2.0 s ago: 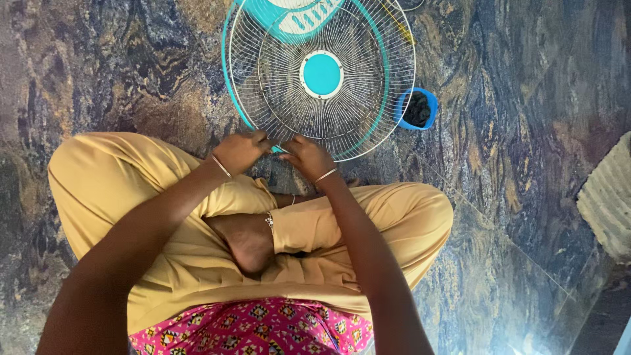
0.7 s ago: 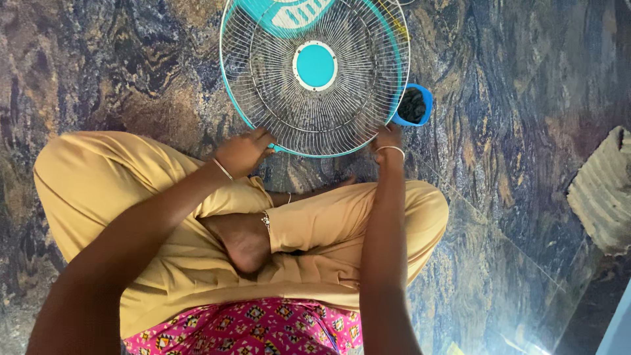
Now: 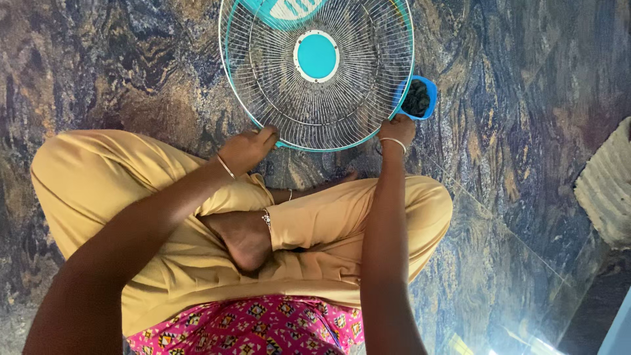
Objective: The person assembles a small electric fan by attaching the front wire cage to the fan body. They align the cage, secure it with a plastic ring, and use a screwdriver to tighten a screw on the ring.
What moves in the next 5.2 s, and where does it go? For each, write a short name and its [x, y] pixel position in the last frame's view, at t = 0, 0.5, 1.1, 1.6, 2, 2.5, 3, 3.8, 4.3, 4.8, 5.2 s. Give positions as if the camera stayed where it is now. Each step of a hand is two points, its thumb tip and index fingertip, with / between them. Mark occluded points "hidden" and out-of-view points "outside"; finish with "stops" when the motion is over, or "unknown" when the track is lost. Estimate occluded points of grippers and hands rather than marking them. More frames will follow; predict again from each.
white wire front fan cage with teal hub: [317, 56] [318, 52] [317, 41] [303, 52] [302, 65] [319, 111] [310, 111] [320, 93] [322, 87] [324, 73] [316, 71]
teal plastic cage ring: [318, 55] [322, 51] [322, 41] [304, 46] [303, 53] [322, 108] [312, 106] [320, 76] [319, 73] [324, 66] [321, 60]
left hand: [266, 145]/[274, 136] [269, 145]/[277, 134] [268, 129]/[274, 119] [271, 150]/[279, 141] [287, 149]/[292, 138] [308, 153]/[315, 136] [330, 131]/[333, 98] [291, 87]/[302, 57] [241, 72]/[256, 40] [239, 65]/[256, 49] [237, 68]/[260, 59]
right hand: [390, 124]/[391, 128] [390, 118]/[392, 120] [382, 112]/[388, 111] [377, 112]/[391, 99] [412, 87]/[415, 86] [308, 155]/[330, 135] [324, 140]/[338, 111] [380, 99]/[402, 83] [402, 100]/[422, 89] [397, 96]/[412, 90] [392, 101]/[408, 86]

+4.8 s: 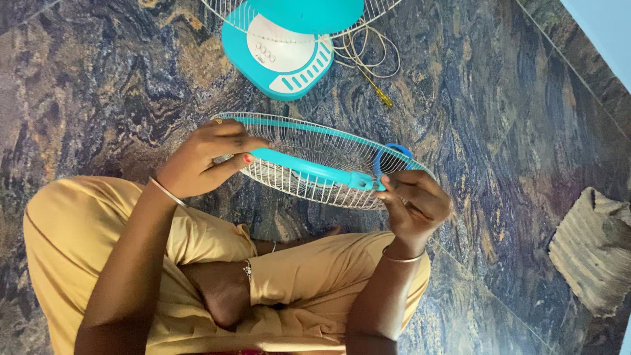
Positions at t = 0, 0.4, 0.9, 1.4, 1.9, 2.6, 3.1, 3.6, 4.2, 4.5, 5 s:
white wire front fan cage with teal hub: [317, 168] [311, 166] [305, 157] [305, 162] [303, 162] [297, 162] [276, 142] [273, 145] [264, 155] [275, 177] [279, 177]
teal plastic cage ring: [317, 163] [315, 158] [308, 152] [306, 153] [302, 154] [281, 149] [258, 142] [256, 137] [252, 143] [264, 170] [270, 173]
yellow screwdriver: [379, 91] [379, 91] [379, 91] [379, 91] [379, 91] [379, 91] [387, 94] [405, 120] [399, 138] [387, 159] [384, 156]
left hand: [250, 158]/[265, 147] [248, 160]/[267, 154] [308, 195]/[319, 170] [306, 193]/[318, 180] [317, 203]/[321, 177] [282, 202]/[264, 183] [297, 216]/[286, 200] [285, 197]/[263, 178] [286, 200]/[265, 180] [319, 254]/[307, 238] [312, 259]/[300, 247]
right hand: [375, 188]/[387, 183] [371, 192]/[383, 181] [337, 192]/[348, 184] [331, 194]/[335, 189] [326, 197]/[331, 198] [441, 122]/[436, 124] [392, 117]/[401, 105] [417, 127]/[416, 127] [391, 157]/[374, 159] [366, 173]/[375, 179] [363, 167]/[369, 173]

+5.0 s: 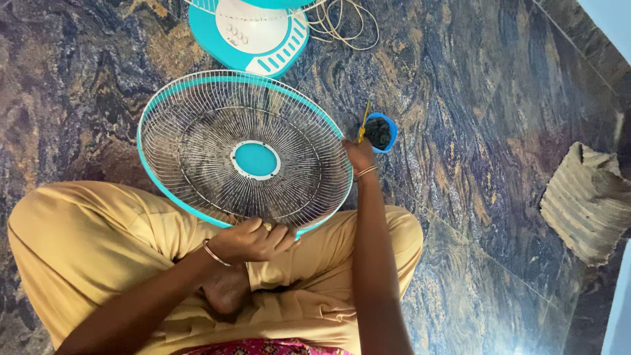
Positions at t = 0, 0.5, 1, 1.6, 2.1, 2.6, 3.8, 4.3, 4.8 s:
white wire front fan cage with teal hub: [254, 159] [257, 158] [264, 165] [263, 152] [258, 129] [260, 123] [264, 122] [265, 121] [275, 129]
teal plastic cage ring: [245, 156] [248, 158] [257, 161] [257, 144] [250, 119] [248, 111] [255, 111] [255, 110] [261, 123]
yellow screwdriver: [363, 126] [357, 125] [352, 121] [409, 103] [318, 174] [317, 142] [308, 136] [311, 139] [351, 182]
left hand: [293, 237]/[280, 226] [289, 242]/[278, 232] [293, 248]/[280, 238] [288, 209]/[275, 197] [260, 153]/[241, 140] [260, 158]/[239, 127] [262, 153]/[241, 132] [263, 154]/[242, 132] [274, 150]/[255, 125]
right hand: [343, 140]/[349, 146] [336, 148]/[349, 140] [342, 145]/[350, 138] [407, 124]/[401, 127] [371, 179]/[368, 165] [362, 174]/[360, 160] [366, 170]/[364, 157] [369, 172]/[365, 163] [373, 172]/[372, 162]

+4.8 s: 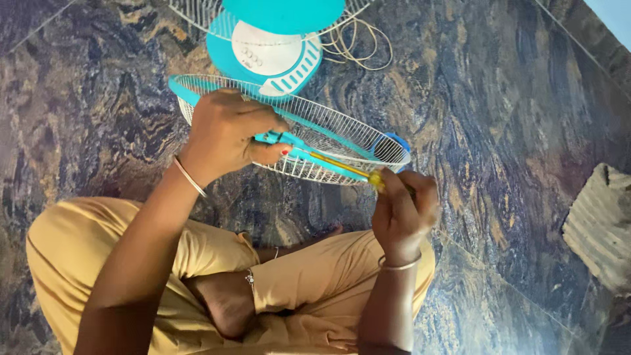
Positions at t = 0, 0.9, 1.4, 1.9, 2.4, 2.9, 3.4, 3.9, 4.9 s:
white wire front fan cage with teal hub: [294, 136] [321, 137] [319, 137] [319, 136] [320, 136] stops
teal plastic cage ring: [281, 130] [314, 128] [313, 129] [314, 129] [316, 130] [317, 130] [317, 128] [318, 130] [322, 133]
yellow screwdriver: [353, 171] [377, 177] [381, 179] [385, 181] [375, 175] [379, 178] [377, 181] [382, 179] [396, 198]
left hand: [292, 154]/[276, 132] [329, 167]/[321, 138] [325, 176]/[321, 141] [330, 170]/[321, 138] [338, 168]/[326, 123] [335, 171]/[319, 134] [334, 172]/[321, 133] [336, 169]/[326, 136] [336, 180]/[331, 143]
right hand: [386, 180]/[384, 169] [402, 185]/[399, 172] [392, 185]/[398, 180] [388, 190]/[404, 182] [397, 179]/[396, 178] [383, 188]/[396, 172] [381, 188]/[391, 174] [385, 188]/[398, 175] [351, 190]/[389, 191]

